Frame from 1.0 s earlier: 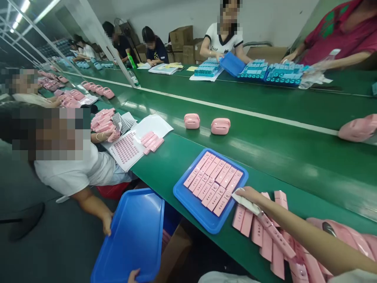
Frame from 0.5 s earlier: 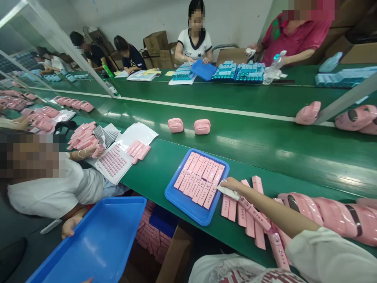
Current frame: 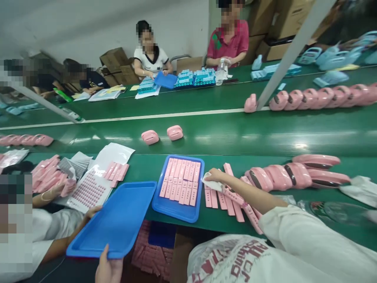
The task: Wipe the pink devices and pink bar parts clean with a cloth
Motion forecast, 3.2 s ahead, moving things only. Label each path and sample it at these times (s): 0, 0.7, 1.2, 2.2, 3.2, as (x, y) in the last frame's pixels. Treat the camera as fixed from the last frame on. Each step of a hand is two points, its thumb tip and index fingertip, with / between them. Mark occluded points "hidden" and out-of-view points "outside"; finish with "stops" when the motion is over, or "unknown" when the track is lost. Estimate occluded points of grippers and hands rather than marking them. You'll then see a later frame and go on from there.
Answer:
blue plastic tray: (115, 220) (142, 186) (142, 186) (142, 186) hidden
blue tray full of pink bars: (179, 187) hidden hidden (212, 181) (212, 181)
white wiping cloth: (212, 183) (275, 197) (261, 191) (245, 171) outside
pink device with handle: (175, 132) (175, 132) (175, 132) (202, 168) (208, 169)
right hand: (205, 181)/(208, 179) (272, 189)/(270, 188) (264, 183)/(262, 184) (253, 165)/(246, 164) outside

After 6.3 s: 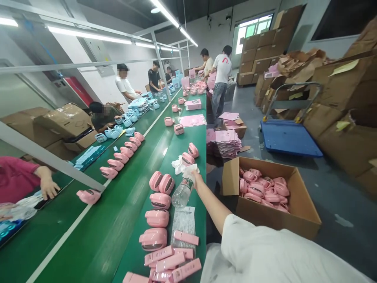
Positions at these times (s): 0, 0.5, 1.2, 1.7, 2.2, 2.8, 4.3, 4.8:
white wiping cloth: (189, 172) (178, 178) outside outside outside outside outside outside
right hand: (191, 166)/(190, 166) (177, 179)/(174, 174) outside outside outside outside outside outside

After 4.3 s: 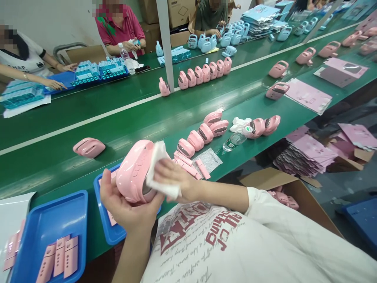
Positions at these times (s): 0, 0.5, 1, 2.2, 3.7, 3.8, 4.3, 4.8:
white wiping cloth: (160, 171) (165, 143) (158, 153) (191, 172) (129, 141) (132, 161) (150, 149) (170, 155)
pink device with handle: (137, 173) (163, 174) (156, 169) (131, 137) (133, 126) stops
pink device with handle: (89, 148) (89, 148) (89, 148) (89, 148) (123, 151) (112, 157) (132, 171) (150, 167)
left hand: (164, 186)/(107, 172) (177, 188)/(122, 164) (143, 163)/(153, 159) (138, 140)/(128, 137) (119, 148)/(115, 144) (120, 149)/(116, 146) (128, 159)/(121, 157) (134, 153)/(132, 147)
right hand: (167, 193)/(149, 170) (182, 146)/(160, 149) (162, 168)/(151, 155) (192, 175)/(192, 171) (132, 152)/(121, 148) (137, 168)/(121, 165) (158, 158)/(141, 155) (166, 153)/(156, 160)

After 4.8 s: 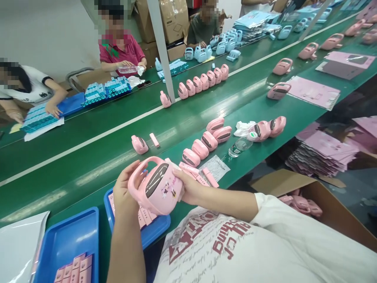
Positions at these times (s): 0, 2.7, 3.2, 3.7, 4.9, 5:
white wiping cloth: (176, 170) (178, 159) (157, 168) (170, 168) (196, 178) (197, 176)
pink device with handle: (157, 186) (158, 179) (150, 172) (153, 174) (113, 152) (110, 151)
left hand: (140, 171)/(138, 165) (160, 197)/(134, 172) (150, 184)/(147, 176) (157, 184)/(146, 172) unknown
right hand: (171, 168)/(162, 175) (180, 171)/(162, 153) (160, 188)/(146, 177) (169, 184)/(160, 164) (193, 178)/(192, 178) (193, 177)/(192, 177)

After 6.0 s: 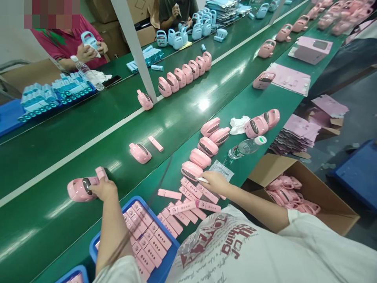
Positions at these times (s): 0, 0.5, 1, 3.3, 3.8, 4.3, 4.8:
white wiping cloth: (202, 179) (201, 175) (202, 175) (194, 246) (231, 222) (216, 204) (244, 154)
pink device with handle: (192, 171) (192, 171) (192, 171) (162, 247) (194, 237) (206, 229) (227, 187)
pink bar part: (102, 175) (110, 163) stops
pink bar part: (170, 193) (172, 194) (163, 200) hidden hidden (163, 198) (163, 198)
left hand: (111, 179)/(104, 177) (164, 197)/(167, 185) (164, 201)/(157, 199) (198, 269)/(171, 220) (189, 280)/(178, 223) (229, 252)/(195, 221) (248, 202)/(218, 179)
right hand: (201, 181)/(199, 179) (199, 178)/(199, 171) (200, 177)/(200, 173) (213, 274)/(183, 255) (239, 230)/(201, 205) (228, 209)/(201, 197) (265, 154)/(235, 162)

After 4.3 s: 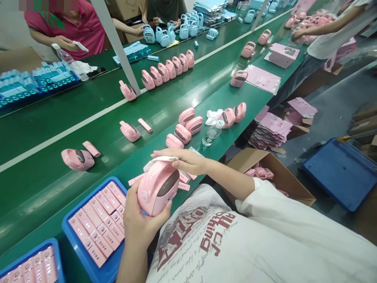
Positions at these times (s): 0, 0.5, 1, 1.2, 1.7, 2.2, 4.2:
white wiping cloth: (160, 162) (189, 127) (194, 111) (185, 126) (187, 89) (183, 95) (191, 86)
pink device with handle: (158, 187) (179, 156) (181, 137) (178, 138) (186, 126) (189, 126) (191, 95)
left hand: (170, 199)/(146, 178) (191, 164)/(169, 147) (175, 134)/(181, 135) (177, 130)/(180, 129) (196, 129)/(178, 122) (184, 121)/(179, 122) (160, 145)/(155, 150)
right hand: (167, 164)/(150, 158) (201, 124)/(185, 135) (199, 112)/(186, 112) (193, 138)/(178, 136) (196, 90)/(174, 93) (179, 92)/(183, 102) (190, 86)/(192, 88)

